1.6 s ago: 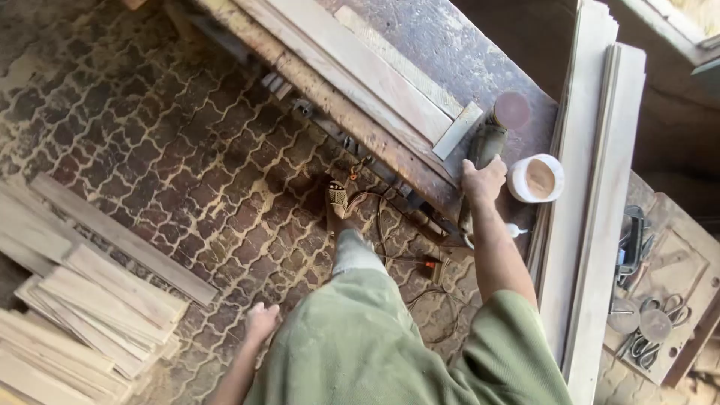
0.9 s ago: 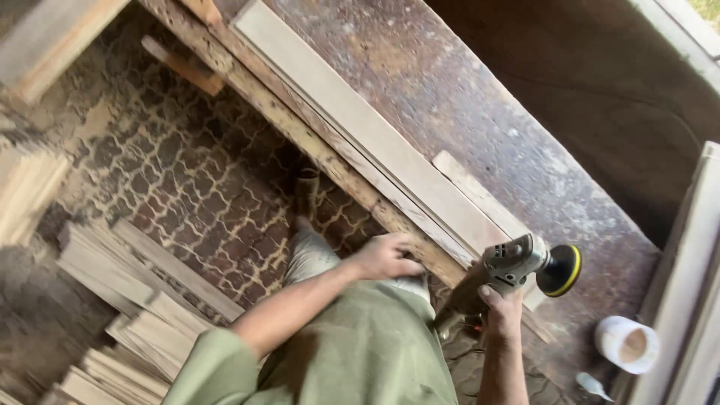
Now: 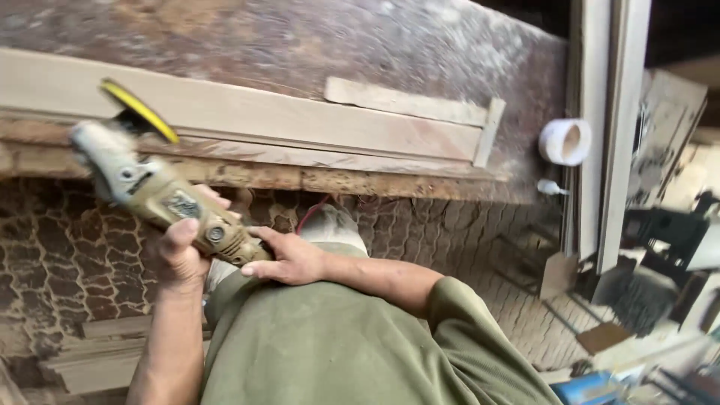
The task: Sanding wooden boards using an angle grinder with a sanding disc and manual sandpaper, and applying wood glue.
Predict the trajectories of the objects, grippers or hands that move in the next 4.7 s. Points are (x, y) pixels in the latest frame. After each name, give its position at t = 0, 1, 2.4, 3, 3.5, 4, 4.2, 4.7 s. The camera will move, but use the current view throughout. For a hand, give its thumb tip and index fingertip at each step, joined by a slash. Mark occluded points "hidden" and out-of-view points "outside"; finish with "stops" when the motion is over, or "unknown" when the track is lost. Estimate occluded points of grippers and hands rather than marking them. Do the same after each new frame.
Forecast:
angle grinder with sanding disc: (163, 197) (232, 173) (316, 164) (377, 175) stops
small white glue bottle: (549, 188) (549, 188) (549, 188) (538, 194) (442, 162) (438, 150) (440, 148) (436, 153)
left hand: (191, 222)/(181, 174) (255, 201)/(237, 154) (320, 170)/(300, 159) (551, 201)/(550, 195) (455, 161)/(448, 152) (452, 148)/(447, 149) (455, 147)/(450, 147) (452, 149)/(444, 160)
right hand: (250, 276)/(246, 233) (263, 262)/(259, 205) (518, 205)/(527, 205) (545, 199)/(549, 185) (551, 152)/(555, 145) (566, 141)/(568, 143) (568, 148)/(570, 148) (545, 147)/(546, 147)

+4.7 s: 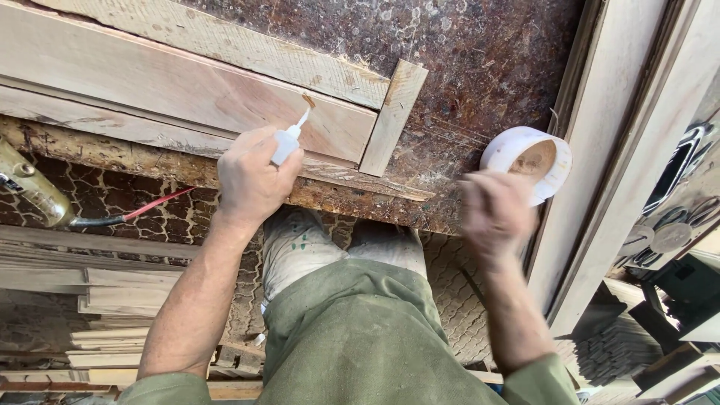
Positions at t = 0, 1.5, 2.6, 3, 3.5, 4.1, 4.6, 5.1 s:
small white glue bottle: (286, 143) (400, 214) (285, 209) (142, 71) (145, 76) (177, 103) (272, 115) (273, 117)
folded blue sandpaper: hidden (665, 205) (333, 253) (247, 115) (223, 110) (322, 134) (402, 153) (406, 153)
left hand: (298, 144)/(283, 160) (415, 240)/(419, 206) (286, 238)/(291, 198) (151, 90)/(140, 66) (142, 88)/(142, 52) (188, 102)/(184, 86) (277, 107)/(262, 115) (280, 119)/(265, 120)
right hand: (467, 177)/(469, 177) (665, 215)/(656, 224) (312, 255)/(315, 230) (265, 128)/(250, 98) (243, 130)/(219, 91) (321, 136)/(321, 117) (398, 167)/(399, 144) (400, 163)/(402, 143)

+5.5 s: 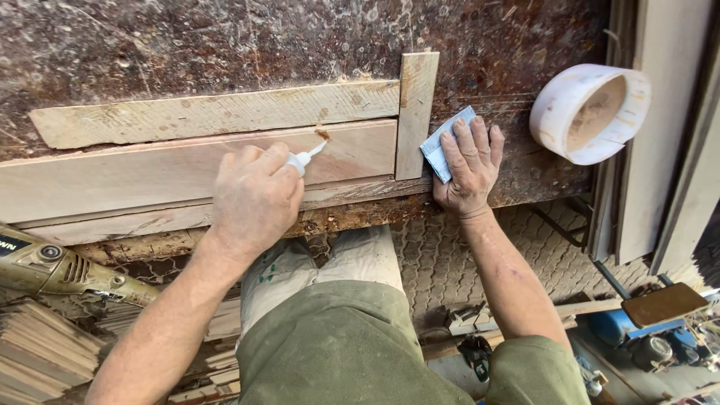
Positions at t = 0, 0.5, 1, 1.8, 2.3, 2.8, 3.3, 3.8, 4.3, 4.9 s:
angle grinder with sanding disc: (51, 264) (51, 264) (51, 264) outside (26, 215) outside (432, 397) outside (84, 320) (99, 269)
small white glue bottle: (298, 163) (298, 201) (540, 180) (582, 129) stops
folded blue sandpaper: (446, 144) (452, 141) (563, 192) (564, 177) stops
left hand: (298, 169)/(291, 176) (321, 226)/(311, 195) (580, 216)/(596, 193) (140, 313)/(119, 317) (46, 247)/outside outside (269, 294)/(253, 294) (156, 404)/(114, 356) (130, 404)/(97, 356) (78, 354)/(111, 307)
right hand: (435, 157)/(440, 132) (447, 160)/(453, 131) (564, 186)/(565, 184) (474, 247)/(478, 229) (235, 323)/(235, 294) outside outside outside outside (59, 322)/(89, 276)

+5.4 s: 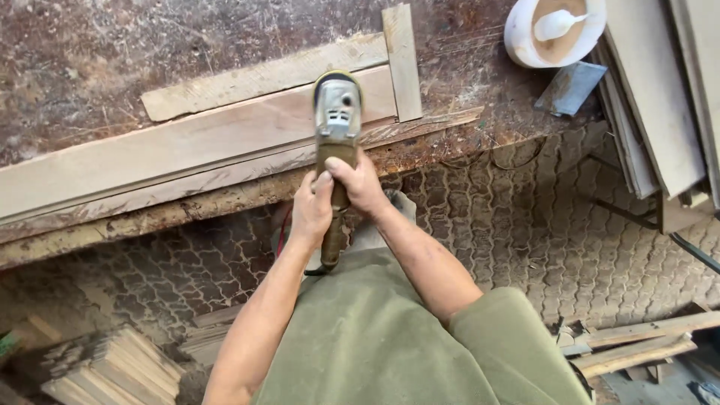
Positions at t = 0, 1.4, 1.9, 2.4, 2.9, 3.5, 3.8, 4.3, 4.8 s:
angle grinder with sanding disc: (335, 158) (315, 150) outside (46, 235) (339, 154) (51, 228) outside (28, 238) outside
left hand: (335, 172)/(323, 170) (303, 167)/(305, 168) outside (42, 257)/(73, 252) (346, 168)/(344, 169) (32, 250)/(79, 245) outside (33, 267)/(58, 264) outside
right hand: (324, 163)/(326, 148) (324, 153)/(319, 139) outside (11, 252)/(47, 232) (350, 164)/(339, 146) (34, 236)/(45, 220) outside (3, 260)/(6, 237) outside

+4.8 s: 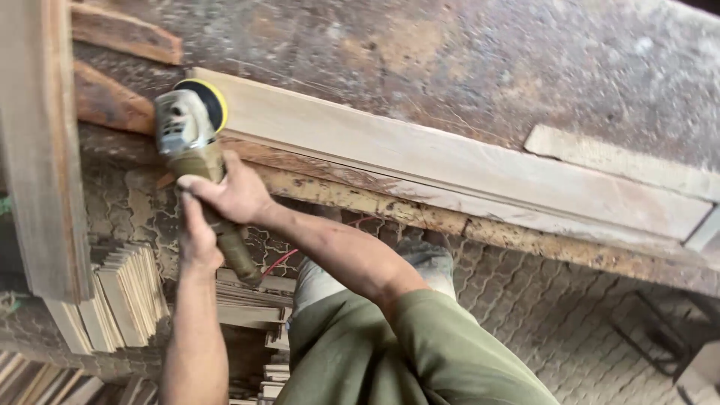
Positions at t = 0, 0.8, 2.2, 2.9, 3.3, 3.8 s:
angle grinder with sanding disc: (197, 163) (655, 257) (325, 211) (366, 223) (589, 273) (432, 322)
long pale wooden board: (450, 160) (450, 160) (450, 160) (450, 160) (450, 160) (442, 136)
left hand: (187, 190)/(215, 169) (680, 286)/(632, 270) (329, 228)/(328, 226) (360, 244)/(359, 240) (587, 318)/(560, 278) (479, 352)/(433, 311)
right hand: (180, 187)/(209, 166) (629, 268)/(644, 252) (308, 218)/(301, 207) (357, 237)/(358, 218) (592, 276)/(575, 266) (498, 242)/(508, 206)

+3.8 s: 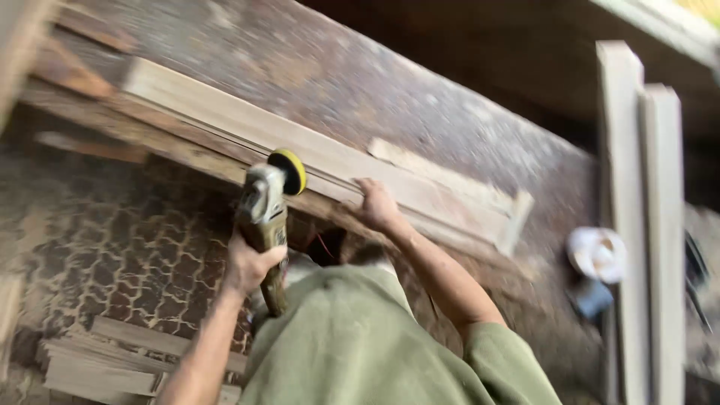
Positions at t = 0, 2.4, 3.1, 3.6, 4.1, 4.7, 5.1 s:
angle grinder with sanding disc: (266, 219) hidden hidden hidden (309, 288) (265, 315) (172, 342)
long pale wooden board: (326, 155) outside hidden hidden hidden outside outside
long pale wooden board: (666, 236) (666, 236) (666, 236) outside outside (583, 239) (380, 215)
right hand: (345, 206)/(354, 181) outside (410, 331)/(421, 329) (613, 306)/(643, 307) (662, 297)/(697, 286) (564, 281)/(587, 247) (393, 228)/(388, 189)

